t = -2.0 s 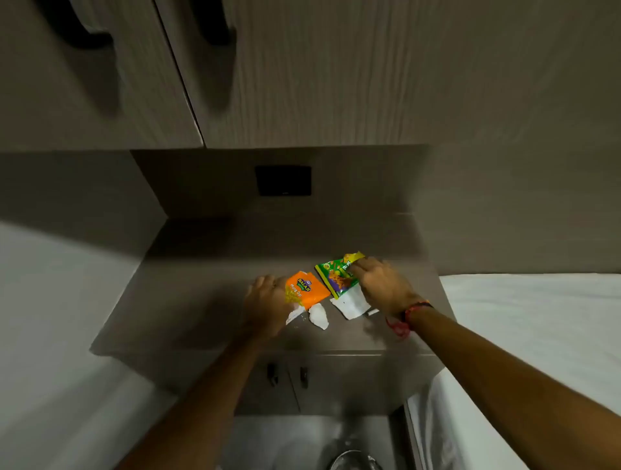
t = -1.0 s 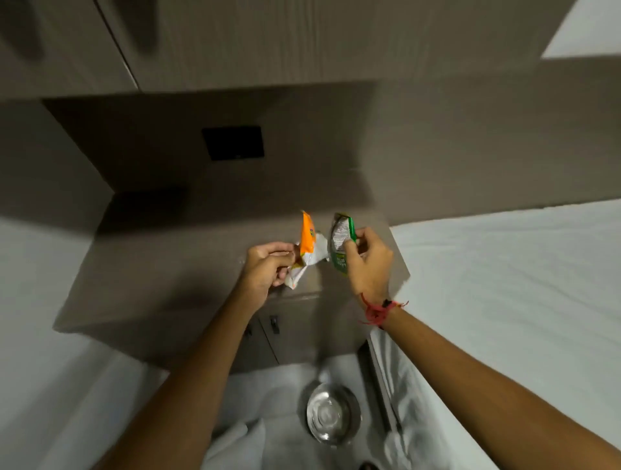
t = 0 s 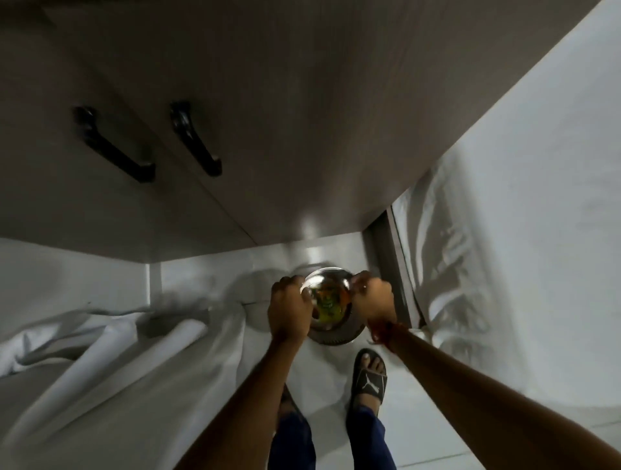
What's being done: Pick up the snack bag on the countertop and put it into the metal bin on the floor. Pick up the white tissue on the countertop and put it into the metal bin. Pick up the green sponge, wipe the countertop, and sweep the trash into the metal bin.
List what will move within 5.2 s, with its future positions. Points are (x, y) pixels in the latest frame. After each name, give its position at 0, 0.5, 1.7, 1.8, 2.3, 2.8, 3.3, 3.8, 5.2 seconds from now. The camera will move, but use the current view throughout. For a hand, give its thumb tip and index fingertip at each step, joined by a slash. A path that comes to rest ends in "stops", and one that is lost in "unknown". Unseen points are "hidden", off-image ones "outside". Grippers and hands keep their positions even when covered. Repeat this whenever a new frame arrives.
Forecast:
large white tissue: outside outside (341, 293) (338, 292) (313, 303) stops
small white tissue: outside outside (323, 310) (323, 309) (327, 253) stops
left hand: (302, 290)/(303, 283) outside (321, 302)/(320, 298) (325, 313)/(321, 295) (303, 80)/(310, 45) outside outside (318, 317)/(327, 310) outside
right hand: (355, 284)/(352, 287) outside (357, 290)/(358, 295) (352, 303)/(351, 303) (390, 75)/(364, 102) outside outside (360, 317)/(355, 314) outside

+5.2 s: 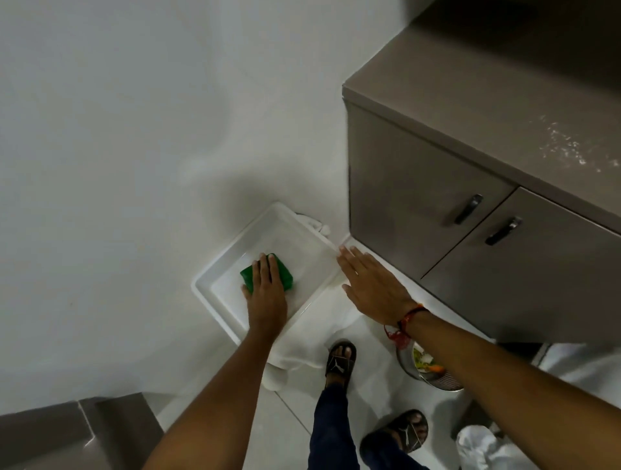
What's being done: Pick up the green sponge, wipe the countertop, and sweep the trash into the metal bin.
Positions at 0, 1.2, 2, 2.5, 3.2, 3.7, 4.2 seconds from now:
green sponge: (267, 275) (404, 333) (560, 139) (527, 90) outside (553, 270) (441, 260)
metal bin: (430, 362) (442, 356) (540, 293) (528, 294) (528, 297) (531, 306) (469, 294)
left hand: (287, 292)/(270, 260) (393, 347)/(412, 329) (505, 157)/(575, 109) (536, 109)/(535, 74) (591, 230)/outside (516, 264)/(574, 258) (427, 261)/(449, 241)
right hand: (346, 285)/(344, 254) (425, 367)/(419, 372) (546, 366)/(534, 342) (549, 350)/(521, 325) (552, 366)/(531, 340) (534, 363)/(528, 351) (452, 331)/(441, 313)

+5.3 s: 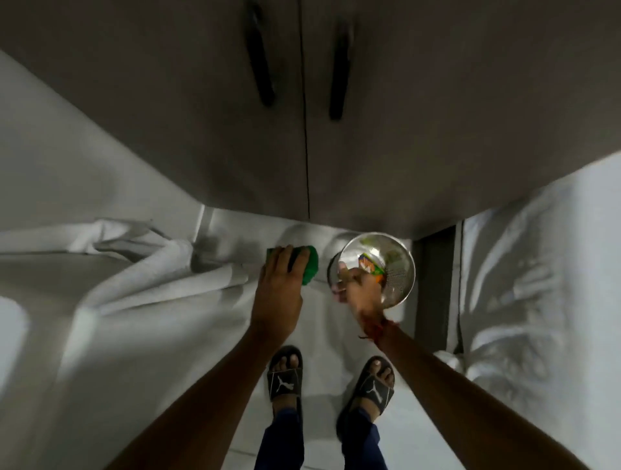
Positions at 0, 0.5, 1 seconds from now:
green sponge: (296, 264) (58, 210) outside
metal bin: (375, 270) (348, 309) (348, 309)
left hand: (288, 284)/(302, 247) outside outside
right hand: (339, 263)/(336, 279) (146, 154)/(107, 185) outside

